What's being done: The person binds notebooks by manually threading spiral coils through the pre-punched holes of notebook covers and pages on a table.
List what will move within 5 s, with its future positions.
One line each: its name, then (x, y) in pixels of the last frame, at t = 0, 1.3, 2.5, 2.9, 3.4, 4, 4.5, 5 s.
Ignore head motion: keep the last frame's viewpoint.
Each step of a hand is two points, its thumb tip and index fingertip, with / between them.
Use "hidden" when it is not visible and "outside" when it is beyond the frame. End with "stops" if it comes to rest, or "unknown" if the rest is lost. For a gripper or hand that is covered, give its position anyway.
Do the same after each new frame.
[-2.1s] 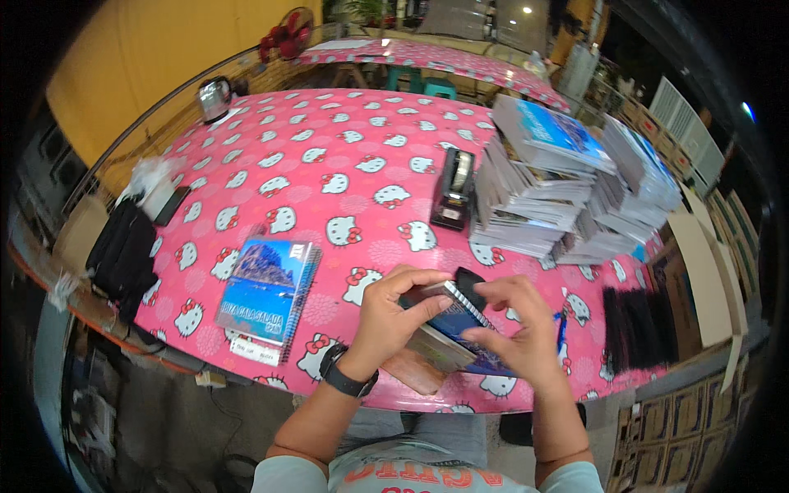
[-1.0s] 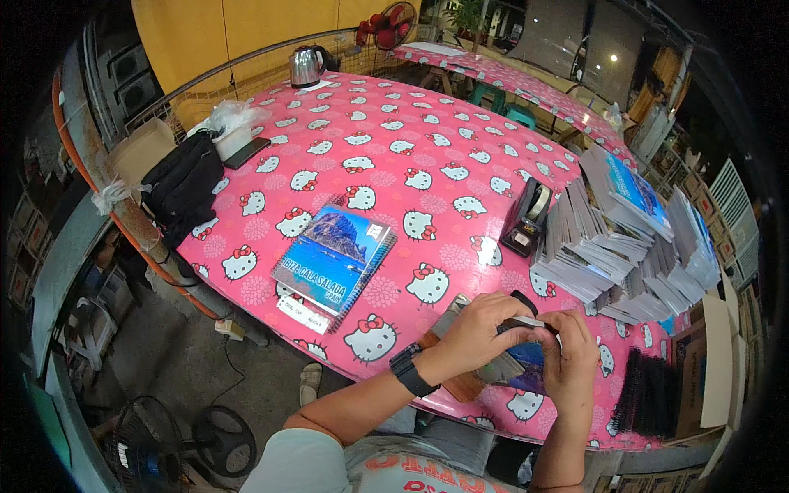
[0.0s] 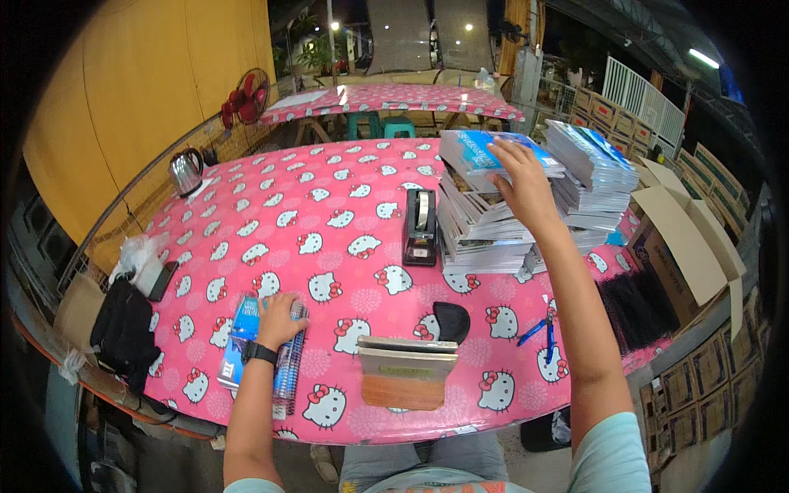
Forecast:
blue-cover notebook: (247, 335) (263, 346) stops
blue-cover notebook: (496, 153) (415, 329) (368, 345) (380, 341) (376, 343) (372, 344) (382, 333) (378, 332)
black rubber pad: (451, 320) (451, 320) (451, 320) (451, 320) (451, 320) (451, 320) (435, 318) (463, 342)
black spiral coil: hidden hidden (518, 334) (480, 354) (477, 351) (491, 371) (512, 394) (530, 413)
left hand: (307, 322)/(295, 294) (351, 340)/(349, 319) (451, 358)/(437, 337) (465, 365)/(458, 351) (445, 363)/(451, 358) (454, 372)/(456, 356) (469, 373)/(468, 358) (466, 367)/(460, 356)
right hand: (497, 176)/(491, 158) (465, 366)/(464, 358) (527, 343)/(522, 323) (484, 361)/(474, 350) (478, 351)/(467, 346) (470, 366)/(455, 342) (443, 350)/(427, 319) (474, 341)/(456, 337)

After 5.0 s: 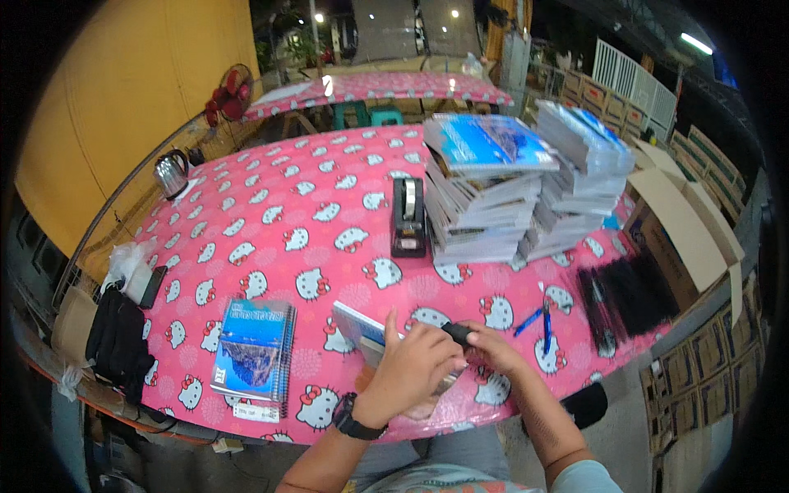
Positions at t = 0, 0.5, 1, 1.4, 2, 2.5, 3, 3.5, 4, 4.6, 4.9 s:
blue-cover notebook: (366, 330) (402, 347) (415, 353) (401, 345) (420, 349) (422, 350) (441, 354) (454, 369) (389, 326) (252, 349) (250, 344)
wooden notebook stand: (372, 367) (421, 386) (424, 389) (402, 381) (409, 381) stops
black rubber pad: (457, 334) (469, 346) (468, 327) (450, 347) (435, 315) (422, 314) (444, 319) stops
black spiral coil: (530, 407) (513, 393) (514, 381) (491, 375) (461, 354) (447, 349) (454, 340) (455, 344) (387, 297) (281, 351) (282, 346)
left hand: (461, 363)/(454, 351) (429, 363)/(423, 326) (438, 371)/(427, 319) (392, 344)/(324, 298) (369, 326)/(350, 302) (374, 329)/(355, 303) (414, 338)/(414, 319) (444, 355)/(435, 342) (297, 314)/(300, 312) (216, 377)/(201, 370) (207, 378)/(194, 371)
right hand: (469, 334)/(450, 329) (479, 358)/(463, 348) (469, 336)/(474, 324) (477, 357)/(451, 344) (443, 322)/(433, 311) (431, 319)/(412, 313) (453, 358)/(453, 320) (446, 359)/(461, 341) (505, 321)/(531, 266) (489, 293)/(485, 269) (480, 160)/(474, 126)

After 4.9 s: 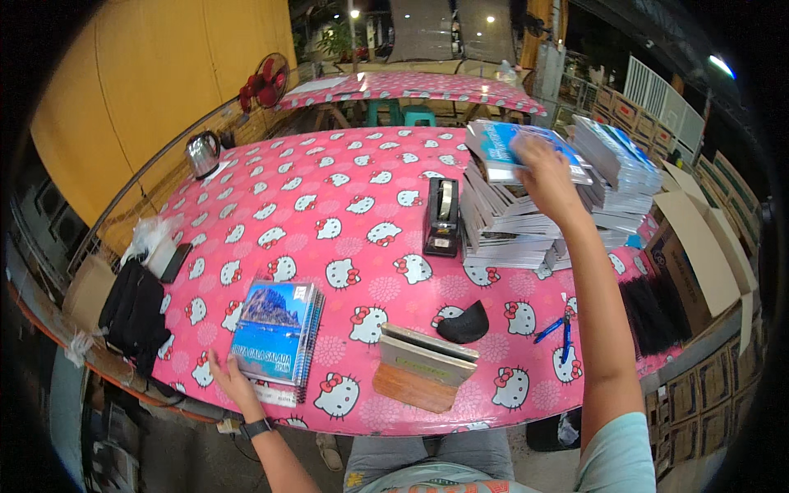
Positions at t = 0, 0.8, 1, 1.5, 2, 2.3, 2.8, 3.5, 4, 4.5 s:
blue-cover notebook: (524, 149) (465, 312) (469, 331) (444, 329) (436, 343) (432, 347) (429, 349) (429, 346) (432, 344) (422, 336)
black spiral coil: hidden hidden hidden hidden hidden hidden hidden (627, 316) (537, 367) (519, 358)
left hand: (227, 357)/(213, 348) (431, 358)/(430, 317) (410, 336)/(414, 312) (388, 332)/(388, 312) (374, 305)/(382, 297) (365, 305)/(377, 297) (364, 306)/(368, 296) (457, 382)/(470, 351) (492, 370)/(489, 334) (482, 366)/(491, 335)
right hand: (520, 169)/(517, 136) (531, 327)/(553, 294) (504, 371)/(507, 357) (490, 372)/(491, 355) (489, 341)/(484, 319) (610, 313)/(615, 304) (597, 322)/(612, 317) (636, 317)/(641, 285) (532, 371)/(525, 349) (505, 364)/(503, 348)

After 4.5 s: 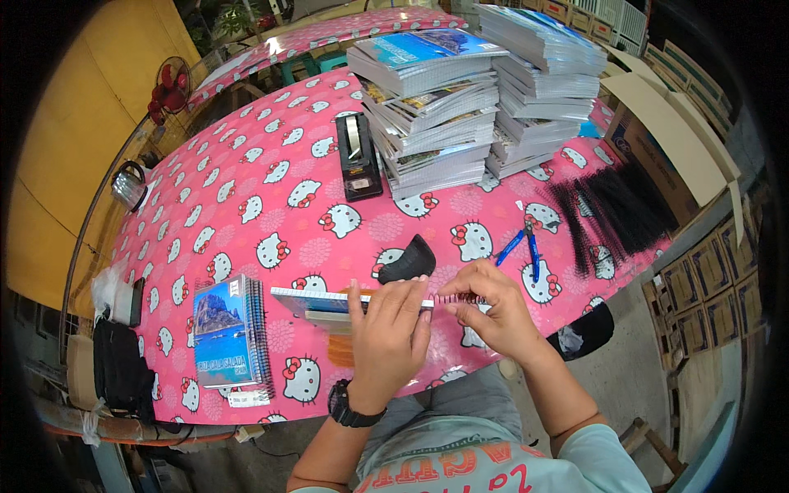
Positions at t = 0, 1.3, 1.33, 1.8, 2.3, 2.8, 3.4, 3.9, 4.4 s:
blue-cover notebook: (339, 304) (323, 303) (324, 302) (324, 309) (329, 307) (361, 304) (368, 298) stops
wooden notebook stand: (340, 336) (340, 336) (340, 336) (340, 336) (340, 336) (390, 338) (373, 339) stops
black rubber pad: (409, 261) (466, 294) (468, 295) (447, 304) (430, 296) (393, 287) (368, 275) (347, 271) (324, 281)
black spiral coil: (466, 298) (487, 333) (487, 333) (445, 314) (459, 310) (448, 308) (415, 291) (395, 288) (386, 295)
left hand: (426, 316)/(424, 279) (432, 307)/(428, 292) (431, 305)/(425, 292) (387, 315)/(375, 288) (401, 313)/(383, 277) (390, 313)/(359, 269) (318, 302)/(296, 278) (315, 299)/(303, 277) (314, 297)/(303, 276)
right hand: (451, 308)/(442, 291) (510, 279)/(449, 286) (511, 280)/(449, 286) (497, 296)/(442, 288) (457, 284)/(428, 279) (425, 284)/(413, 278) (403, 267)/(394, 262) (378, 268)/(374, 261) (368, 257)/(346, 261)

